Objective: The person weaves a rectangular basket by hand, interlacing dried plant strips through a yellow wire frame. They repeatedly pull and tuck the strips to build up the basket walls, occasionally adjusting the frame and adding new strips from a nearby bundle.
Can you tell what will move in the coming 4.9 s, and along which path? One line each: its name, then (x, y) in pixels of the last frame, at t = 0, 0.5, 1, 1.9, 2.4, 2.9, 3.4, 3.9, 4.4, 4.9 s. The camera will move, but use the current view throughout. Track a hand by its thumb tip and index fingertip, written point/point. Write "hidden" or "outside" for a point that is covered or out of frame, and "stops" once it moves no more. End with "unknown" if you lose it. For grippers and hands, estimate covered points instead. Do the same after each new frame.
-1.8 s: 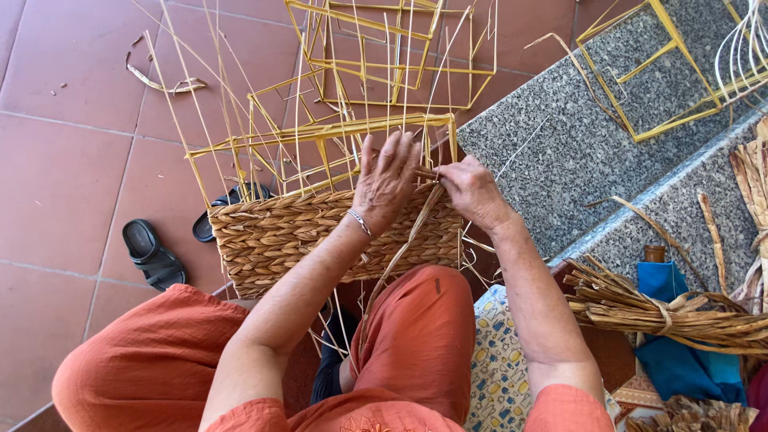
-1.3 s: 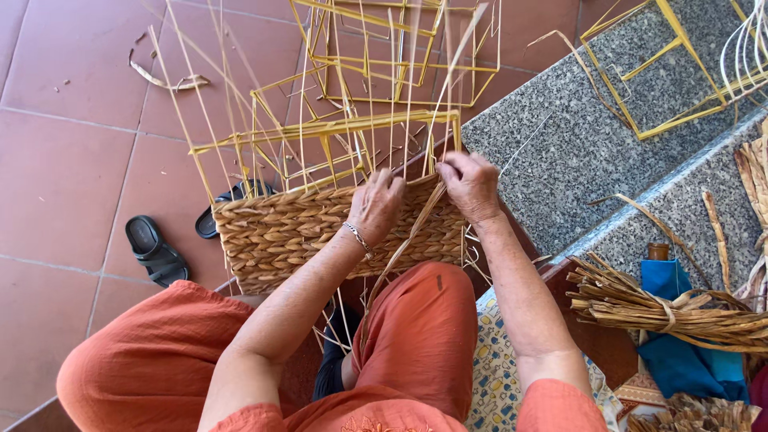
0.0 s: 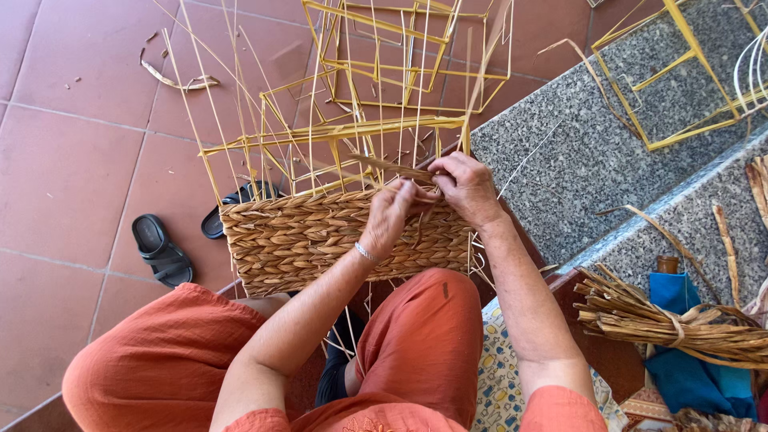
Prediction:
partly woven basket on yellow wire frame: (343, 216) (344, 216) (345, 217) (344, 216) (340, 213) (334, 197) (339, 197) (345, 214) stops
dried plant strip: (394, 168) (416, 207) (419, 192) (397, 172) (390, 235) (397, 234) stops
long flat dried plant strip: hidden hidden hidden hidden hidden hidden (672, 322) (523, 274) (486, 260) (357, 220)
left hand: (410, 182)/(421, 190) (387, 198)/(384, 192) (402, 201)/(403, 192) (400, 194)/(408, 194) (396, 190)/(388, 185) (372, 180)/(367, 178) (371, 179)/(369, 172) (434, 226)/(437, 215) (418, 224)/(426, 212) (243, 176)/(250, 172)
right hand: (437, 175)/(434, 171) (429, 171)/(435, 154) (434, 190)/(422, 177) (418, 181)/(415, 170) (406, 177)/(411, 180) (520, 234)/(519, 231) (595, 288)/(601, 286) (450, 230)/(452, 216) (436, 217)/(434, 216) (390, 240)/(394, 224)

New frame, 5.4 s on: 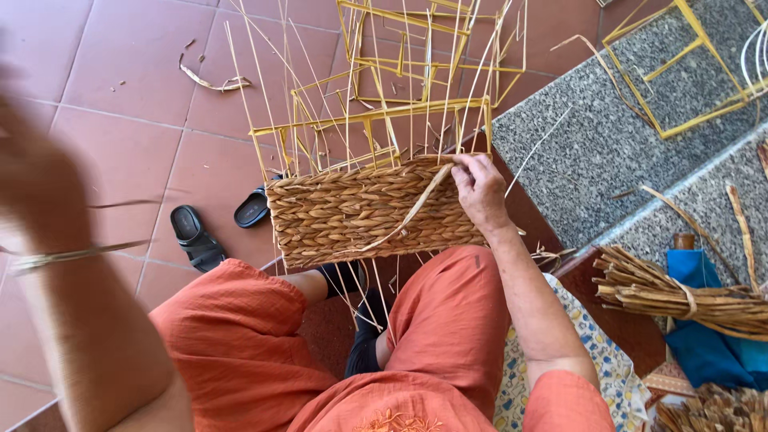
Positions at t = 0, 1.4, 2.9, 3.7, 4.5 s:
long flat dried plant strip: (102, 205) (336, 181) (331, 191) (340, 162) (345, 144)
left hand: (30, 92)/(39, 84) (399, 194)/(420, 187) (379, 196)/(375, 199) (368, 156)/(365, 154) (378, 160)/(383, 146)
right hand: (452, 170)/(455, 160) (430, 160)/(424, 153) (425, 160)/(430, 163) (426, 181)/(417, 163) (423, 168)/(423, 159)

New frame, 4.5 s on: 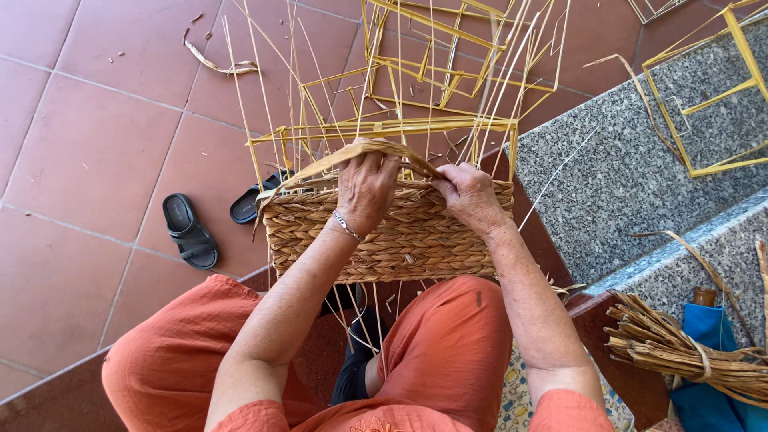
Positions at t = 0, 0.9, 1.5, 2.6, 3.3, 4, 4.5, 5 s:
partly woven basket on yellow wire frame: (386, 208) (385, 207) (386, 210) (392, 213) (391, 211) (363, 202) (375, 200) (387, 213)
long flat dried plant strip: (354, 149) (338, 155) (318, 197) (323, 199) (322, 207) hidden hidden hidden
long tan dried plant strip: hidden hidden hidden hidden hidden hidden (653, 335) (484, 257)
left hand: (388, 170)/(395, 156) (391, 192)/(413, 200) (370, 201)/(377, 189) (412, 164)/(407, 159) (359, 194)/(359, 185) (318, 196)/(302, 198) (289, 192)/(279, 184) (383, 223)/(394, 217)
right hand: (435, 182)/(436, 173) (426, 176)/(428, 166) (420, 174)/(427, 177) (425, 180)/(421, 173) (407, 184)/(412, 182) (569, 255)/(570, 251) (594, 283)/(599, 279) (396, 219)/(398, 208)

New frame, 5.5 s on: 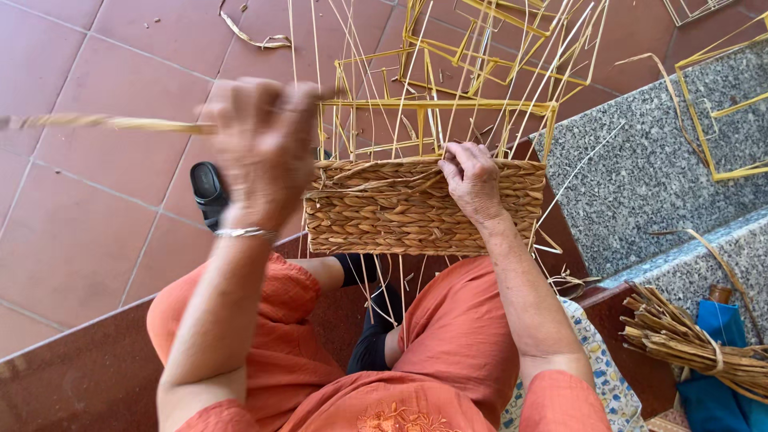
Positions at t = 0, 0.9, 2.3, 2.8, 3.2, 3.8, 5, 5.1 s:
long tan dried plant strip: (162, 125) (346, 172) (347, 132) (351, 130) (346, 123) hidden hidden hidden
left hand: (297, 102)/(311, 108) (430, 176)/(430, 169) (419, 154)/(422, 131) (407, 153)/(404, 138) (407, 164)/(408, 145) (360, 166)/(367, 166) (350, 199)/(337, 192) (373, 206)/(360, 184)
right hand: (441, 163)/(445, 149) (445, 159)/(454, 148) (422, 170)/(424, 167) (424, 139)/(442, 134) (419, 127)/(434, 127) (423, 167)/(426, 158) (410, 151)/(410, 150) (415, 154)/(408, 151)

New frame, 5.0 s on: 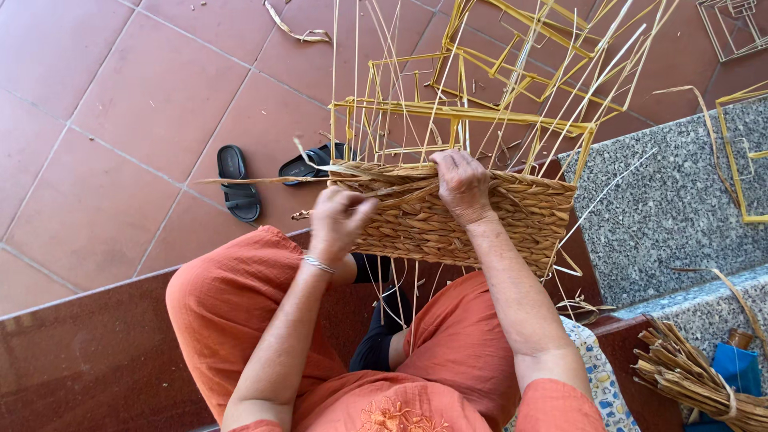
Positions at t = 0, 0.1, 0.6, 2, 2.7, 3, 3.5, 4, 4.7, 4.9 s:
partly woven basket on yellow wire frame: (449, 197) (450, 195) (449, 195) (449, 195) (451, 196) (451, 197) (451, 196) (453, 196) (445, 190) (440, 184)
left hand: (371, 198)/(359, 189) (393, 207)/(383, 184) (394, 161)/(410, 150) (392, 182)/(381, 179) (396, 174)/(389, 170) (404, 166)/(419, 156) (377, 135)/(395, 144) (382, 156)/(355, 104) (355, 166)/(344, 162) (353, 155)/(342, 154)
right hand: (436, 157)/(436, 156) (440, 161)/(434, 157) (438, 167)/(439, 164) (434, 159)/(438, 162) (430, 185)/(426, 164) (431, 163)/(428, 155) (432, 164)/(428, 153) (427, 165)/(422, 165) (553, 191)/(568, 183) (540, 199)/(557, 192)

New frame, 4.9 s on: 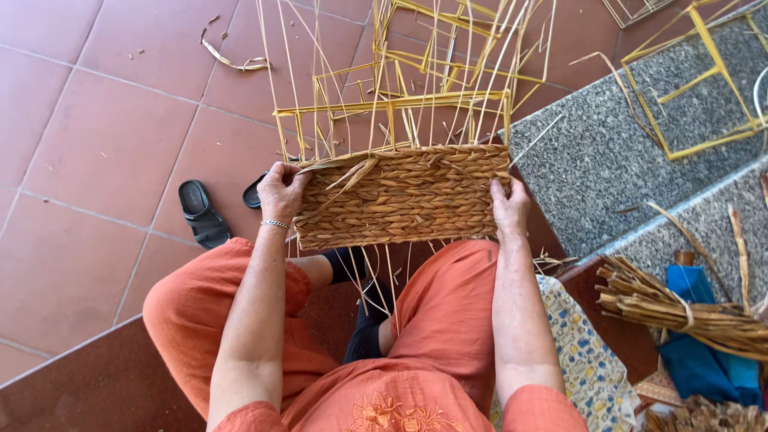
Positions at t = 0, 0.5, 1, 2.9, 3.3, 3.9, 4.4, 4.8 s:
partly woven basket on yellow wire frame: (398, 178) (420, 187) (421, 192) (434, 193) (439, 193) stops
brown dried plant strip: hidden hidden hidden (444, 254) (401, 228) (348, 197) (343, 195) (340, 189)
left hand: (311, 166)/(300, 167) (329, 172)/(316, 175) (328, 182)/(314, 182) (325, 221)/(338, 215) unknown
right hand: (492, 174)/(505, 165) (507, 186)/(516, 181) (508, 195)/(528, 182) (401, 232)/(396, 214) (419, 180)/(419, 162) (419, 192)/(419, 188) (409, 169)/(413, 156) (405, 171)/(396, 166)

